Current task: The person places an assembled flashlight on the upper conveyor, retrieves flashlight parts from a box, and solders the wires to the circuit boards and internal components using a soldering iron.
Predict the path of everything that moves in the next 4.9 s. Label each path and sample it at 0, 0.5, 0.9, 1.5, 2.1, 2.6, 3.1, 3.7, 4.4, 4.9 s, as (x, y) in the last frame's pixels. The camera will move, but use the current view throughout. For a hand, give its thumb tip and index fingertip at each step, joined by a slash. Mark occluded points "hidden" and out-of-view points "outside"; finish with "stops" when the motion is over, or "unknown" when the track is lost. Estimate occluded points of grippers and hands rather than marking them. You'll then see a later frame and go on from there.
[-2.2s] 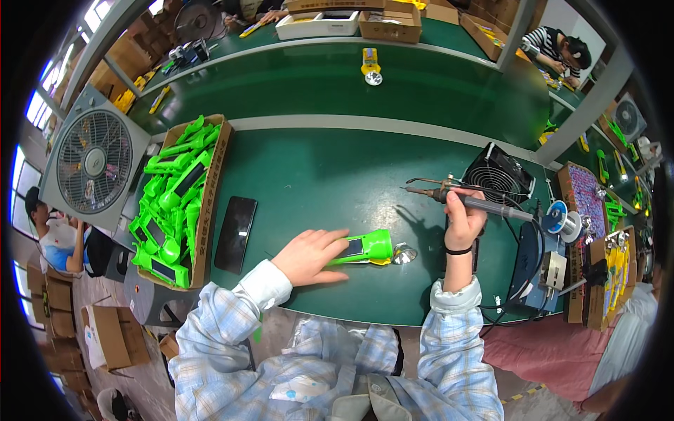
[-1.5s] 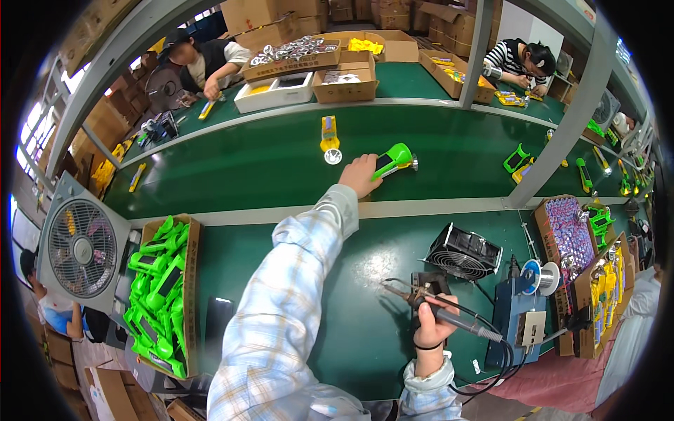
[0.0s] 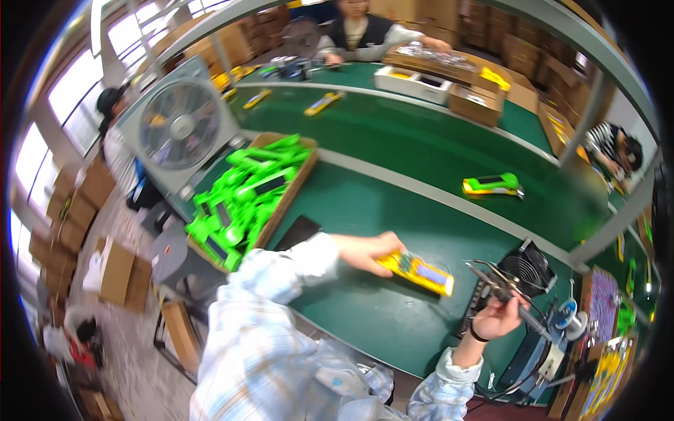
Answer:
yellow flashlight body with wiring: (416, 273) (405, 294) stops
green flashlight cover with solar panel: hidden hidden hidden (366, 235) (420, 264) (420, 262) (415, 238) (416, 231) (395, 331) (404, 331)
left hand: (388, 275)/(403, 254) (317, 208)/(319, 197) (260, 195)/(253, 184) (351, 256)/(360, 222) (412, 274)/(424, 253) (408, 253)/(427, 248) (410, 252)/(414, 231) (407, 251)/(408, 223) (407, 333)/(393, 314) (389, 329)/(413, 314)
right hand: (516, 301)/(516, 294) (503, 291)/(500, 286) (494, 283)/(494, 278) (499, 287)/(498, 283) (503, 287)/(504, 283) (502, 287)/(503, 282) (504, 288)/(503, 283) (508, 287)/(507, 283) stops

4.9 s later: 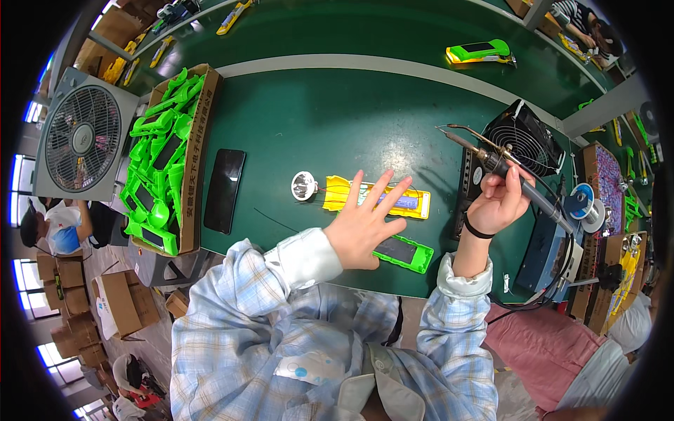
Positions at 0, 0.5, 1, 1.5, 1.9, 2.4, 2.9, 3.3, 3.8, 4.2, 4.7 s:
soldering iron: (505, 172) (505, 172) (506, 172) (509, 171) (506, 171) (503, 163) (502, 164) (502, 163) (502, 160) (497, 161) (495, 164)
yellow flashlight body with wiring: (376, 198) (364, 213) (354, 217) (357, 214) (384, 214) (384, 214) (383, 216) (349, 223) (349, 223) (362, 217) (350, 211)
green flashlight cover with solar panel: (390, 248) (339, 243) (322, 218) (321, 211) (317, 206) (344, 177) (331, 179) (331, 179) (331, 179) (331, 179) (338, 169)
left hand: (370, 250)/(395, 224) (331, 241)/(354, 237) (334, 237)/(331, 226) (374, 237)/(340, 217) (375, 237)/(356, 193) (345, 193)/(339, 164) (364, 246)/(362, 208) (328, 220)/(320, 177) (334, 229)/(335, 182) (330, 230)/(342, 190) (376, 215)/(379, 204)
right hand: (517, 169)/(514, 165) (515, 168)/(510, 163) (517, 170)/(512, 165) (519, 169)/(514, 164) (520, 171)/(514, 165) (523, 169)/(512, 159) (527, 176)/(511, 158) (526, 174)/(513, 158) (535, 177)/(511, 158) (525, 175)/(504, 154) (520, 175)/(502, 154)

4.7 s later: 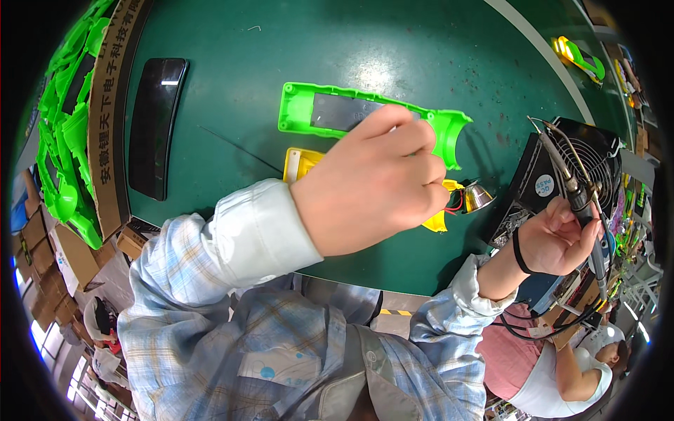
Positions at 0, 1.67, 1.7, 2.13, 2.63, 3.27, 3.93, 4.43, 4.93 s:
soldering iron: (578, 200) (538, 222) (540, 229) (521, 217) (516, 215) (515, 194) (505, 175) (509, 176) (504, 175)
green flashlight cover with solar panel: (371, 116) (382, 132) (386, 135) (386, 131) (388, 132) (384, 130) (380, 127) (380, 127) hidden
left hand: (415, 205)/(430, 196) (369, 167)/(371, 162) (370, 168)/(372, 164) (370, 169)/(377, 161) (369, 174)/(382, 165) (371, 166)/(379, 161) stops
right hand: (597, 234)/(594, 199) (547, 250)/(559, 215) (536, 256)/(557, 219) (535, 256)/(540, 225) (507, 249)/(536, 211) (523, 229)/(542, 186) (523, 221)/(520, 166) (511, 209)/(522, 158) (514, 210)/(520, 161)

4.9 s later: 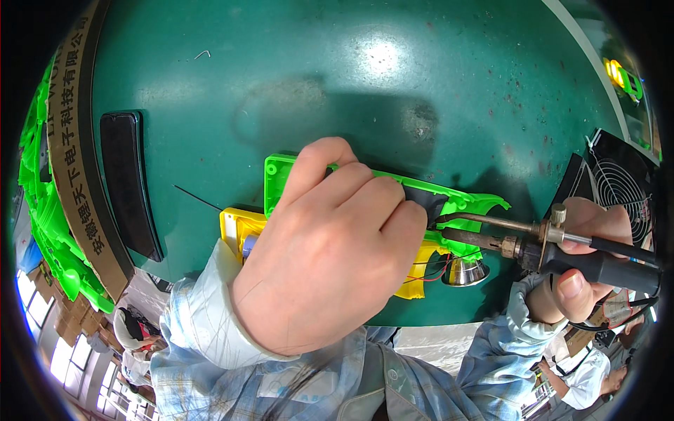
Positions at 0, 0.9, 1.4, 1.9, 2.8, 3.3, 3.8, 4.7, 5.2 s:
soldering iron: (550, 258) (551, 260) (549, 259) (549, 254) (554, 258) (555, 262) (604, 269) (612, 253) (610, 215)
right hand: (550, 306)/(572, 243) (548, 307)/(577, 241) (541, 310)/(571, 241) (551, 297)/(574, 229) (568, 299)/(588, 242) (556, 311)/(582, 248) (618, 311)/(632, 286) (617, 244)/(616, 228) (614, 207)/(611, 195)

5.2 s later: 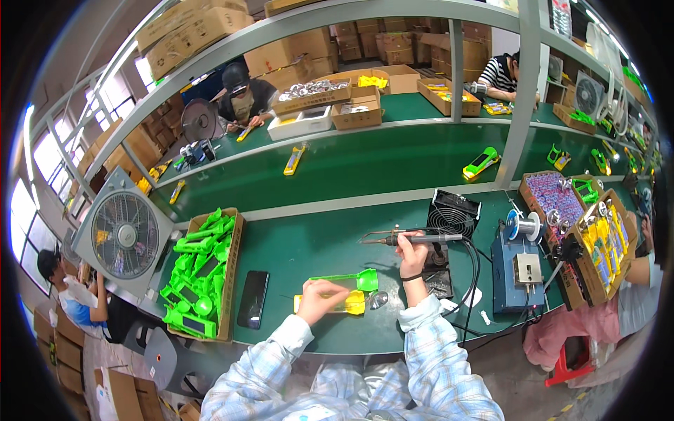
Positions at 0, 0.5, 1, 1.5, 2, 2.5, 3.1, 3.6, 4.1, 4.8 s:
soldering iron: (413, 239) (411, 242) (369, 234) (373, 233) (362, 252) (357, 264) (350, 270) stops
left hand: (345, 297)/(344, 293) (337, 302)/(335, 299) (329, 302)/(329, 299) (323, 295)/(321, 291) (312, 298)/(311, 293) (310, 299)/(311, 295) stops
right hand: (401, 237)/(403, 236) (405, 242)/(406, 240) (371, 230)/(373, 223) (376, 228)/(377, 221) (364, 248)/(368, 240) (355, 263)/(366, 254) (349, 276)/(354, 256) (343, 280)/(351, 263) stops

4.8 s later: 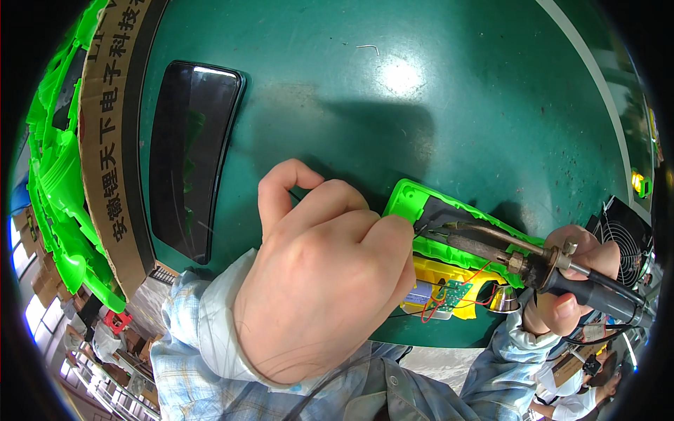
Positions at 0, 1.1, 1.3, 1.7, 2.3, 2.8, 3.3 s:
left hand: (374, 251)/(389, 249) (378, 238)/(385, 234) (379, 236)/(387, 233) stops

